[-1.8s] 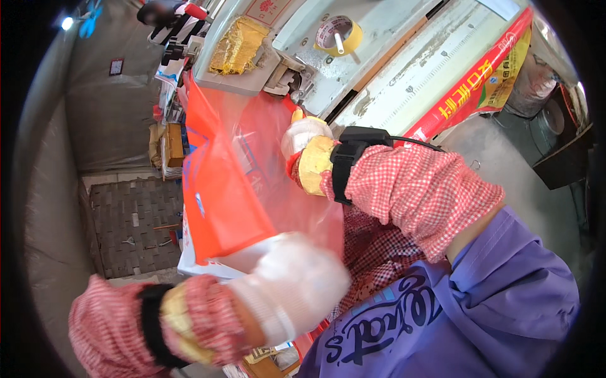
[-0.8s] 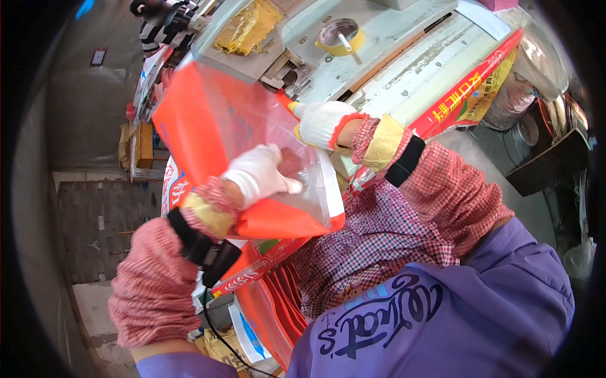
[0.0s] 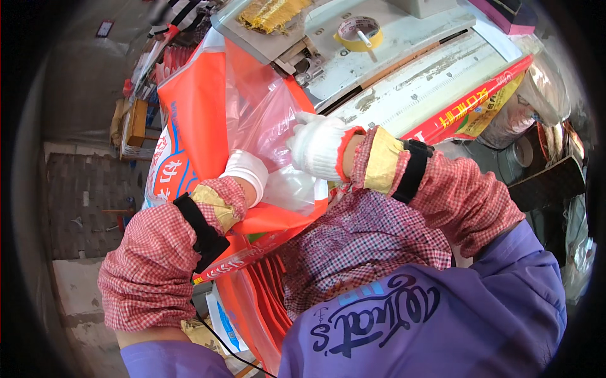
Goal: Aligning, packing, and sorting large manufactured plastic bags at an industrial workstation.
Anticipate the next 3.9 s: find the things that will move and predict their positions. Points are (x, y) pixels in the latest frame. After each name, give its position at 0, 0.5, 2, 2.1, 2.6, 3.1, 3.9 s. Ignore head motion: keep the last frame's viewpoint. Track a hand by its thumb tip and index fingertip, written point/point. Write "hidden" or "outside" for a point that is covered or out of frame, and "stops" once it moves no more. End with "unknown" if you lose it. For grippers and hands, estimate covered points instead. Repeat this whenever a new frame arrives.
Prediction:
orange and white plastic bag with clear liner: (204, 146) (194, 163) (170, 127) (165, 128) (130, 186) (169, 212) (180, 271)
left hand: (252, 187)/(250, 181) (299, 152)/(297, 148) (256, 88)/(255, 86) (244, 130)/(242, 128) (171, 224)/(141, 191) (194, 239)/(191, 229) (248, 324)/(250, 315)
right hand: (321, 159)/(312, 158) (332, 120)/(330, 113) (296, 132)/(298, 140) (292, 133)/(291, 118) (222, 132)/(223, 132) (261, 185)/(257, 187) (261, 188)/(249, 162)

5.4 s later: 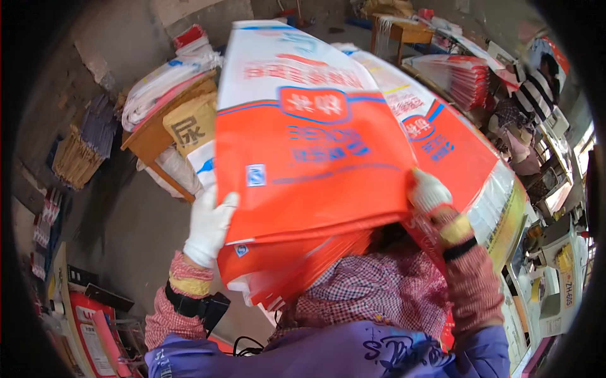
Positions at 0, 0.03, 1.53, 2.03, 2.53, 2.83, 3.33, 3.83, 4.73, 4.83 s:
orange and white plastic bag with clear liner: (312, 128) (297, 129) (321, 246) stops
orange and white plastic bag with clear liner: (426, 132) (426, 132) (426, 132) (430, 143) (424, 150) (415, 148) (421, 160) (409, 158) (376, 171) (381, 167)
left hand: (238, 194)/(240, 183) (224, 199)/(226, 190) (425, 252)/(410, 243) (449, 233)/(451, 227) (416, 270)/(420, 268) (461, 223)/(464, 211) (473, 165)/(471, 162) (441, 226)/(441, 225) (488, 155)/(503, 155) (493, 146)/(509, 144)
right hand: (418, 188)/(415, 182) (403, 180)/(401, 173) (381, 258)/(384, 242) (469, 252)/(465, 243) (476, 221)/(470, 228) (458, 210)/(462, 213) (478, 211)/(482, 202) (499, 185)/(487, 176) (454, 188)/(441, 186) (465, 184)/(451, 181)

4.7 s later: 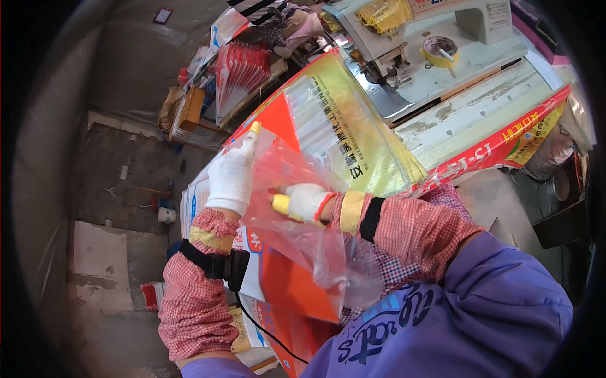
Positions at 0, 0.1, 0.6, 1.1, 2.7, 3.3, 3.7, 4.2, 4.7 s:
orange and white plastic bag with clear liner: (270, 241) (268, 235) (254, 195) (313, 181) (354, 186) (355, 188) (349, 165) (337, 156) (324, 113)
left hand: (244, 159)/(247, 133) (236, 150)/(238, 120) (220, 18)/(216, 9) (265, 22)/(265, 24) (352, 80)/(357, 79) (352, 93)/(351, 92) (328, 51)/(330, 48) (398, 103)/(391, 89) (416, 154)/(385, 150)
right hand: (274, 202)/(281, 202) (270, 192)/(276, 191) (325, 267)/(314, 255) (428, 185)/(426, 174) (458, 196)/(451, 176) (458, 214)/(452, 188) (415, 149)/(414, 144) (385, 106)/(385, 104) (390, 116)/(389, 113)

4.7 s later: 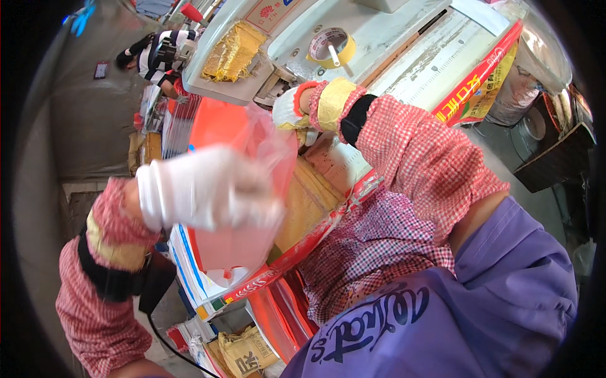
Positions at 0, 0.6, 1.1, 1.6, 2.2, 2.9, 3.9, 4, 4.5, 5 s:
orange and white plastic bag with clear liner: (232, 165) (237, 195) (238, 200) (219, 202) (217, 193) (228, 186) (199, 174) (188, 163) (174, 175) (170, 186)
left hand: (276, 230)/(257, 224) (333, 314)/(330, 315) (342, 311)/(335, 303) (283, 333)/(279, 330) (162, 211)/(147, 183) (358, 281)/(355, 270) (317, 219)/(311, 216) (305, 187)/(296, 185) (247, 220)/(246, 219) (105, 213)/(80, 203)
right hand: (298, 141)/(299, 135) (311, 233)/(311, 222) (327, 132)/(335, 130) (302, 136)/(308, 141) (277, 159)/(288, 157) (296, 131)/(285, 150) (293, 141)/(297, 135) (287, 143)/(292, 131) (285, 155)/(266, 125) (247, 192)/(252, 181)

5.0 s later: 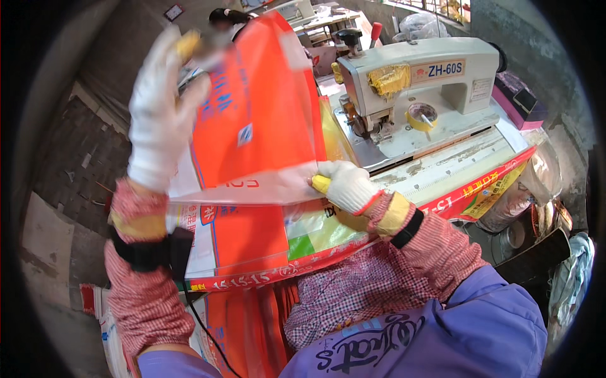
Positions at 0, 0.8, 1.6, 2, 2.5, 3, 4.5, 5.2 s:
orange and white plastic bag with clear liner: (241, 132) (224, 152) (215, 228) (237, 249) (236, 258) (205, 287) (244, 360) (244, 360)
orange and white plastic bag with clear liner: (232, 232) (232, 232) (232, 232) (232, 232) (232, 232) (232, 232) (232, 232) (224, 220)
left hand: (205, 83)/(196, 46) (140, 210)/(133, 187) (180, 287)/(180, 286) (173, 280)/(175, 284) (246, 346)/(252, 338) (204, 354)/(194, 341) (269, 318)/(262, 322) (295, 280)/(292, 274)
right hand: (317, 180)/(319, 176) (357, 183)/(350, 168) (257, 143)/(258, 134) (340, 192)/(337, 179) (342, 202)/(331, 183) (309, 212)/(297, 203) (292, 293)/(283, 285) (314, 279)/(307, 273)

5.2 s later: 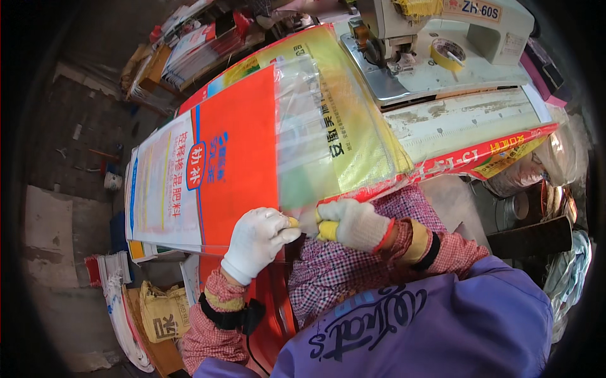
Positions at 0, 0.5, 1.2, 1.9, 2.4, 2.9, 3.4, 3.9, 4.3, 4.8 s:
orange and white plastic bag with clear liner: (208, 165) (207, 163) (209, 174) (220, 171) (223, 186) (226, 215) (212, 209) (208, 162) (234, 157) (231, 158)
left hand: (294, 235)/(289, 227) (291, 195)/(290, 185) (293, 288)/(299, 283) (147, 166)/(150, 167) (127, 222)/(124, 233) (225, 130)/(232, 96) (199, 92)/(219, 67) outside outside outside
right hand: (317, 234)/(307, 226) (331, 239)/(323, 234) (307, 159)/(316, 160) (333, 136)/(327, 125) (262, 77)/(254, 98) (210, 139)/(203, 135) (210, 190)/(212, 171) (280, 242)/(268, 228) (393, 158)/(386, 152) (393, 119)/(395, 118)

